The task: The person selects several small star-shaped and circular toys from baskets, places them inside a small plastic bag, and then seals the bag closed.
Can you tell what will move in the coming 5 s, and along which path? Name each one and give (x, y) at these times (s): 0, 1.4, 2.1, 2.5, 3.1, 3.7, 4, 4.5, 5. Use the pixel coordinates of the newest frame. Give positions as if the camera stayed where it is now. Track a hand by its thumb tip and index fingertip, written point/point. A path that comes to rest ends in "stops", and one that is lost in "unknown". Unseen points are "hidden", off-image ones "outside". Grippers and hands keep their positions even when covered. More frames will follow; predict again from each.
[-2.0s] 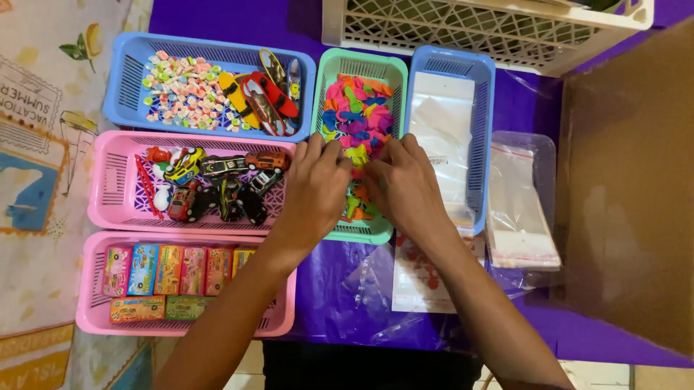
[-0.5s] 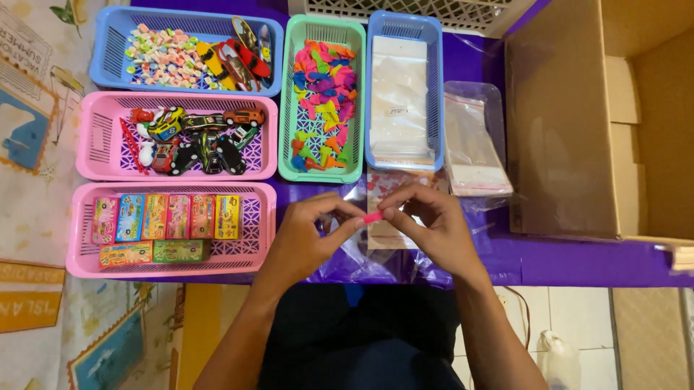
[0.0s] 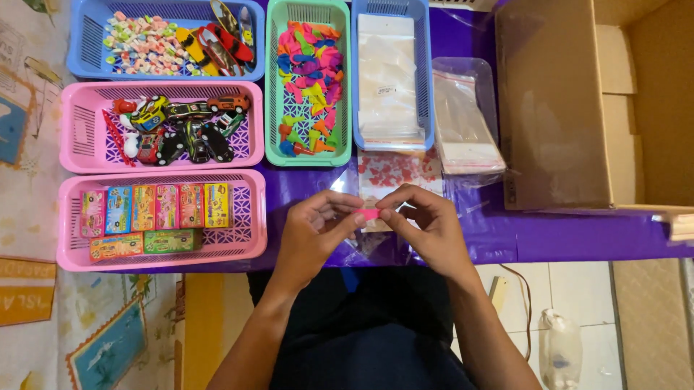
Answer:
pink balloon: (369, 214) (373, 219) (373, 227) (375, 236) (383, 225) (411, 213) (423, 216) (403, 225) (383, 237)
small clear plastic bag: (349, 245) (349, 245) (349, 245) (349, 245) (349, 245) (349, 245) (349, 207) (348, 210) (347, 213)
left hand: (367, 216)/(364, 202) (364, 216)/(367, 197) (366, 221)/(373, 202) (373, 229)/(385, 212) (368, 219)/(378, 202) (383, 231)/(378, 222) (378, 231)/(368, 218) (368, 228)/(365, 216) (363, 226)/(362, 228)
right hand: (378, 214)/(376, 204) (372, 226)/(376, 217) (377, 233)/(380, 230) (378, 237)/(375, 232) (395, 227)/(395, 227) (422, 219)/(424, 212) (427, 224)/(429, 212) (409, 232)/(408, 224) (395, 237)/(390, 231)

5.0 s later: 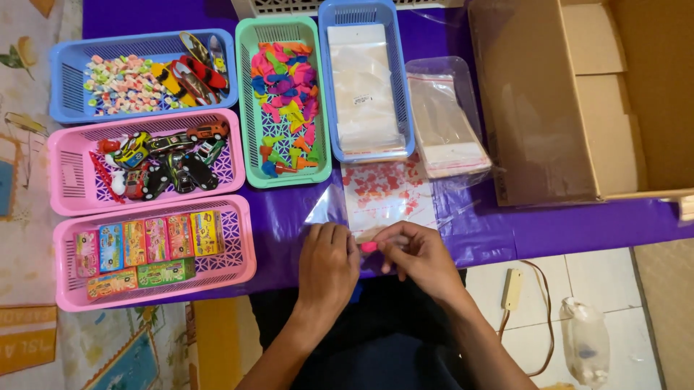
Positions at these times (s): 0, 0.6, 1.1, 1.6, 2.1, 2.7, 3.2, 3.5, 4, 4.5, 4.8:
pink balloon: (369, 247) (373, 240) (371, 239) (375, 234) (366, 237) (361, 230) (355, 226) (347, 221) stops
left hand: (350, 238)/(349, 239) (355, 235)/(351, 239) (359, 236)/(357, 241) stops
right hand: (380, 246)/(375, 240) (387, 239)/(379, 228) (383, 243)/(376, 230) (379, 245)/(381, 220) (383, 257)/(384, 214) (369, 280)/(380, 215) (375, 272)/(387, 201) (367, 287)/(378, 209) (366, 280)/(388, 201) (359, 284)/(373, 209) (367, 280)/(380, 206)

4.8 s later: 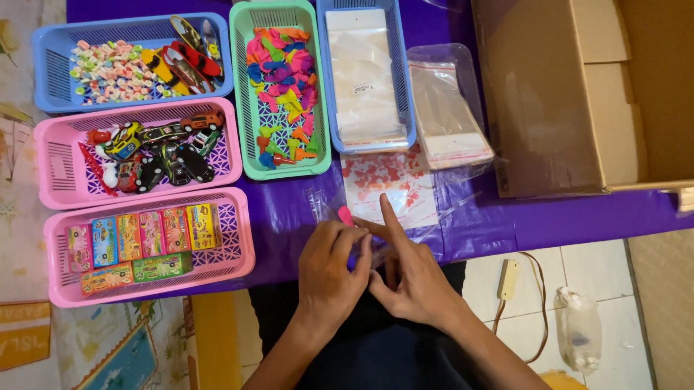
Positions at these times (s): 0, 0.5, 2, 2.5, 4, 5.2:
pink balloon: hidden hidden hidden hidden (317, 151) (358, 223)
small clear plastic bag: (342, 218) (341, 217) (311, 213) (306, 212) (303, 210) (328, 217)
left hand: (365, 232)/(362, 233) (373, 239)/(369, 238) (327, 225)/(326, 225) (320, 224)/(318, 225) (315, 221)/(312, 217) (348, 232)/(346, 224)
right hand: (369, 274)/(383, 199) (366, 271)/(380, 201) (356, 265)/(347, 214) (346, 187)/(327, 168) (322, 147)/(325, 150) (365, 221)/(363, 218)

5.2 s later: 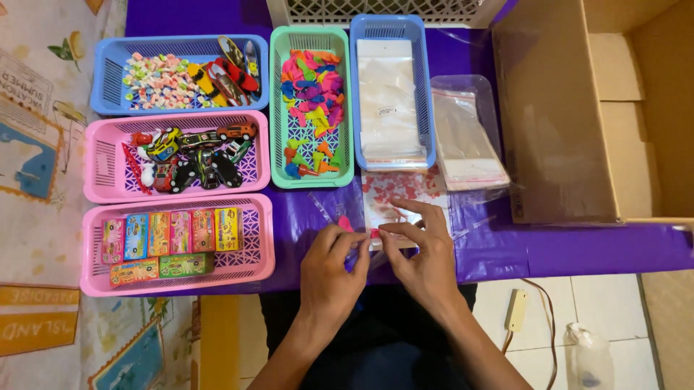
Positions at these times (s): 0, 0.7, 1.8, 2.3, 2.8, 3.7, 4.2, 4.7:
pink balloon: (375, 233) (387, 234) (390, 233) (405, 233) (402, 236) (379, 224) (367, 217) (367, 219)
left hand: (366, 241)/(364, 233) (380, 244)/(377, 239) (379, 242)/(378, 236) (375, 238)/(374, 236) (374, 236)/(372, 238) (379, 239)/(375, 242) (374, 239)/(371, 237) (384, 251)/(383, 247)
right hand: (383, 232)/(380, 229) (394, 234)/(392, 229) (394, 235)/(396, 235) (404, 236)/(412, 240) (399, 237)/(407, 240) (389, 237)/(399, 231) (385, 284)/(380, 252) (380, 261)/(371, 238)

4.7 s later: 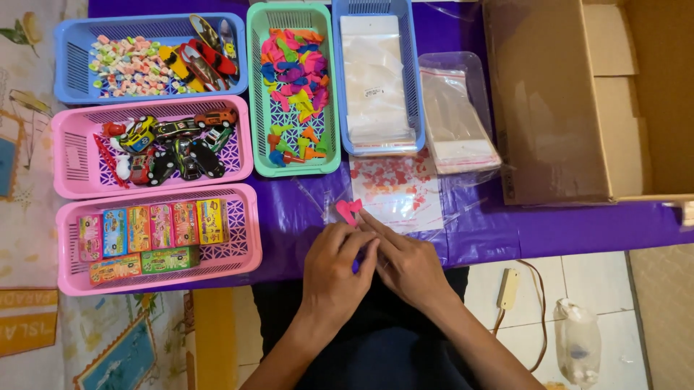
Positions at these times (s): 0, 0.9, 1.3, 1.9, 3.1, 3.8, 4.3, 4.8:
pink balloon: (344, 211) (347, 218) (349, 216) (342, 211) (320, 221) (328, 207) stops
pink balloon: (355, 206) (349, 210) (353, 207) (352, 204) (328, 217) (339, 206) (338, 207) (338, 201)
small clear plastic bag: (343, 216) (350, 229) (352, 225) (344, 222) (332, 234) (329, 220) (331, 222) (325, 220)
left hand: (373, 239)/(372, 234) (341, 211)/(356, 209) (342, 206)/(360, 211) (329, 204)/(359, 188) (313, 196)/(344, 187) (314, 225)/(344, 249) (348, 244)/(332, 229) (328, 228)/(328, 229)
right hand: (370, 248)/(360, 225) (378, 256)/(363, 237) (377, 257)/(362, 233) (373, 256)/(357, 234) (336, 283)/(329, 247) (364, 248)/(347, 228) (359, 259)/(344, 249) (355, 258)/(336, 239)

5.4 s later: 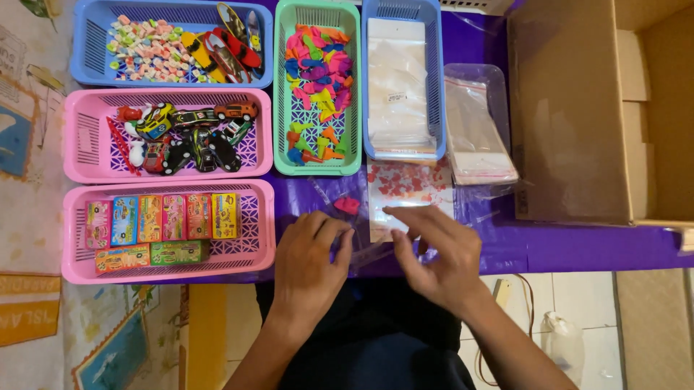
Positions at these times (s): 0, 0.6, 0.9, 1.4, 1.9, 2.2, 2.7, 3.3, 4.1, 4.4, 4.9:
pink balloon: (344, 206) (344, 206) (344, 206) (344, 206) (344, 206) (344, 206) (344, 206) (344, 206) (344, 206) (344, 206) (365, 207)
pink balloon: (352, 204) (352, 204) (352, 204) (352, 204) (352, 204) (352, 204) (352, 204) (352, 204) (352, 204) (352, 204) (372, 205)
blue balloon: hidden hidden hidden hidden (349, 40) (376, 68) (405, 217) (383, 240) hidden hidden (366, 224)
small clear plastic bag: (345, 217) (334, 210) (327, 207) (326, 207) (336, 210) (345, 217) (349, 217) (353, 223) stops
left hand: (347, 229)/(346, 231) (338, 227)/(335, 229) (338, 227)/(337, 225) (337, 226)/(336, 226) (348, 230)/(343, 231) (356, 235)/(353, 235) (363, 231)/(358, 234) (371, 232)/(368, 235) (369, 239)/(368, 236) (369, 242)/(368, 240) (366, 247)/(364, 245)
right hand: (395, 229)/(386, 214) (324, 55)/(323, 49) (317, 63)/(321, 58) (314, 58)/(317, 56) (353, 40)/(351, 41) (381, 71)/(377, 62) (413, 218)/(409, 212) (393, 242)/(390, 243) (386, 283)/(375, 245) (382, 305)/(375, 267) (376, 312)/(369, 270)

